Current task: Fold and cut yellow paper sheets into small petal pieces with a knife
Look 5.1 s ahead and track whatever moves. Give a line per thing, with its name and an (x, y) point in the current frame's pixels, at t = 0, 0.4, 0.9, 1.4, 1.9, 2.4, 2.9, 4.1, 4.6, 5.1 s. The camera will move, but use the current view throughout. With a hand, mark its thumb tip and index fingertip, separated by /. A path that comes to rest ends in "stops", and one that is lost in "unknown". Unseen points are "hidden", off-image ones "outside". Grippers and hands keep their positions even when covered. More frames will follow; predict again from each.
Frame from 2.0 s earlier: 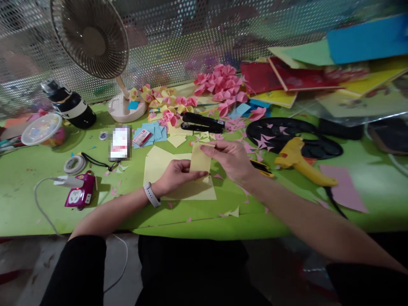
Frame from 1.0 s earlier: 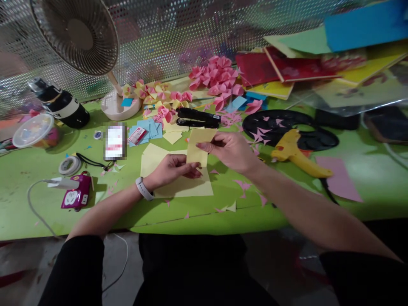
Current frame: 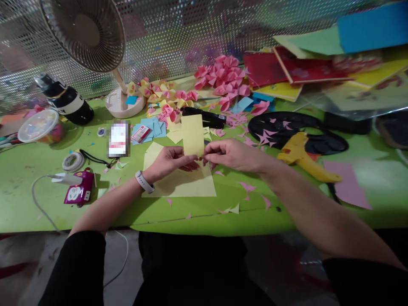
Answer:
yellow utility knife: (263, 165) (263, 165) (263, 165) (263, 165) (242, 156) (241, 139) (238, 143) (239, 143) (232, 148) (228, 150)
small yellow paper piece: (193, 136) (191, 142) (192, 148) (187, 146) (179, 136) (174, 133) (175, 136) (177, 138) (180, 141) (182, 140)
left hand: (198, 158)/(197, 160) (199, 163)/(193, 167) (191, 153)/(188, 156) (188, 147)/(180, 145) (180, 139)/(173, 136) (173, 135)/(168, 132) (175, 137)/(171, 134) (175, 138)/(169, 137) (178, 137)/(172, 140) (187, 146)/(181, 138)
right hand: (201, 161)/(203, 162) (202, 163)/(204, 163) (204, 170)/(208, 170) (210, 162)/(210, 160) (242, 159)/(245, 157) (246, 149)/(244, 138) (245, 153)/(238, 142) (246, 152)/(240, 143) (242, 155)/(228, 145) (238, 156)/(225, 147)

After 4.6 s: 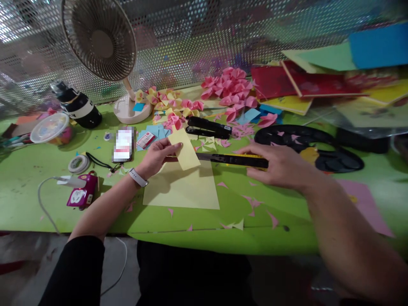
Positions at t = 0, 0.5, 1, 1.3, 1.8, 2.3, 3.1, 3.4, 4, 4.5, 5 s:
yellow utility knife: (237, 160) (233, 161) (233, 164) (233, 164) (232, 168) (233, 166) (236, 147) stops
small yellow paper piece: (184, 150) (187, 149) (188, 148) (187, 148) (188, 150) (186, 147) (201, 160) (213, 160) (206, 175) (203, 165) (204, 166)
small yellow paper piece: hidden hidden hidden hidden hidden hidden (189, 178) (186, 169) (185, 181) hidden hidden
left hand: (182, 146)/(176, 148) (192, 155)/(186, 146) (193, 156)/(188, 155) (192, 154)/(183, 157) (193, 156)/(187, 159) (192, 155)/(185, 155) (205, 171)/(199, 169) (198, 165)/(182, 171) (197, 153)/(189, 170) (204, 171)/(205, 172) (206, 172)/(202, 178)
right hand: (248, 168)/(234, 156) (243, 168)/(230, 158) (244, 170)/(231, 160) (242, 170)/(230, 160) (240, 174)/(226, 165) (243, 174)/(231, 167) (212, 167)/(198, 169) (224, 158)/(210, 158) (216, 172)/(203, 172) (212, 172)/(211, 176) (208, 172)/(215, 166)

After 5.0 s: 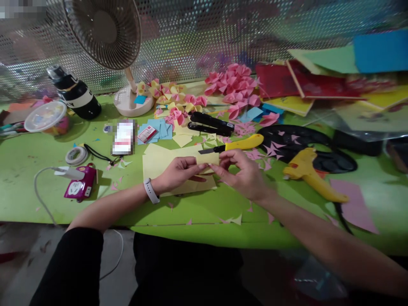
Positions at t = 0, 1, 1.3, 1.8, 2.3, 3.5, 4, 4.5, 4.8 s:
small yellow paper piece: (207, 162) (208, 166) (208, 166) (209, 166) (211, 167) (209, 167) (206, 163) (220, 156) (207, 165)
left hand: (210, 167)/(204, 173) (210, 171)/(198, 173) (211, 171)/(195, 173) (211, 171)/(194, 174) (217, 180)/(207, 188) (213, 179)/(205, 184) (210, 176)/(205, 180) (203, 172)/(202, 176) (204, 167)/(204, 155)
right hand: (211, 167)/(217, 161) (213, 163)/(216, 169) (212, 164)/(215, 168) (212, 164)/(215, 169) (214, 163)/(218, 170) (209, 184)/(213, 185) (212, 177)/(217, 182) (225, 169)/(233, 175) (214, 177)/(220, 184)

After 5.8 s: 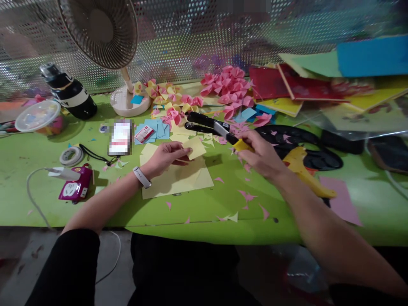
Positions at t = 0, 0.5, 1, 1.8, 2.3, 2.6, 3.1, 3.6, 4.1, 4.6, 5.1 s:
yellow utility knife: (239, 144) (228, 167) (240, 154) (234, 150) (227, 160) (226, 161) (226, 163) (226, 164) (225, 168) (223, 168) (221, 170)
small yellow paper piece: (194, 148) (204, 166) (193, 152) (185, 142) (188, 146) (189, 149) (191, 153) (192, 155) (196, 157) (197, 158) (195, 155)
left hand: (193, 149)/(187, 155) (206, 166)/(204, 161) (192, 150)/(190, 139) (183, 142)/(181, 131) (187, 145)/(184, 135) (188, 147)/(187, 138) (191, 152)/(190, 145) (193, 154)/(191, 146) (197, 156)/(195, 149) (198, 157)/(196, 151) (194, 151)/(193, 144)
right hand: (234, 151)/(233, 142) (208, 175)/(214, 178) (224, 159)/(223, 154) (226, 156)/(220, 146) (225, 162)/(213, 153) (224, 163)/(210, 155) (222, 165)/(209, 155) (221, 166)/(208, 157) (218, 169)/(207, 161) (217, 170)/(206, 163) (217, 171)/(204, 165)

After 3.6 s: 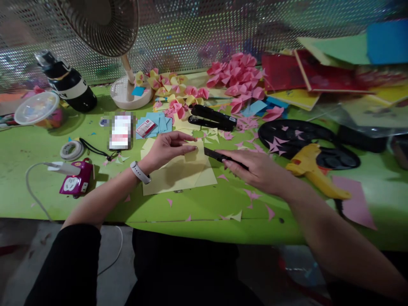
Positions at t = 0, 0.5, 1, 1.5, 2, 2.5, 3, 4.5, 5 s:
yellow utility knife: (231, 161) (230, 165) (227, 166) (225, 168) (230, 165) (221, 177) (240, 156) (254, 166) (254, 166)
small yellow paper piece: (195, 151) (199, 154) (200, 155) (198, 151) (198, 151) (198, 150) (182, 129) (184, 129) hidden
small yellow paper piece: (199, 171) (199, 171) (199, 171) (199, 171) (199, 171) (199, 171) (199, 171) (199, 171) (188, 169)
left hand: (196, 150)/(194, 141) (200, 152)/(198, 145) (201, 154)/(199, 147) (197, 147)/(196, 139) (198, 148)/(195, 143) (198, 146)/(195, 141) (177, 122)/(175, 121) (175, 135)/(172, 138) (184, 151)/(184, 151)
right hand: (226, 163)/(211, 153) (222, 166)/(210, 158) (221, 167)/(209, 159) (221, 168)/(207, 162) (223, 166)/(210, 158) (217, 177)/(206, 174) (231, 158)/(230, 160) (204, 172)/(202, 154) (194, 177)/(187, 172)

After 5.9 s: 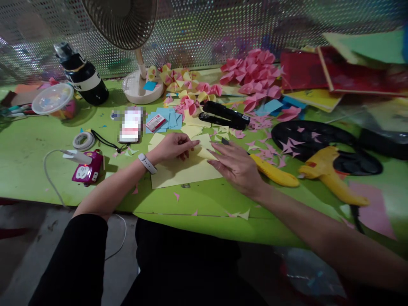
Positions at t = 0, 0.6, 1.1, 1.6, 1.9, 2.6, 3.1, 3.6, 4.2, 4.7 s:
small yellow paper piece: (200, 156) (206, 158) (215, 155) (212, 158) (212, 158) (212, 159) (213, 158) (213, 154) (212, 149) (210, 153)
left hand: (200, 143)/(192, 153) (212, 149)/(202, 158) (213, 159)/(216, 160) (220, 167)/(215, 165) (219, 166)/(212, 165) (221, 165)/(212, 168) (221, 165)/(207, 173) (217, 164)/(207, 168) (214, 161)/(201, 165) (215, 167)/(199, 169)
right hand: (210, 163)/(202, 153) (215, 173)/(204, 164) (216, 159)/(219, 159) (219, 155)/(217, 151) (220, 154)/(218, 158) (221, 151)/(218, 159) (222, 150)/(222, 160) (217, 160)/(219, 171) (221, 165)/(222, 171) (217, 165)/(221, 172)

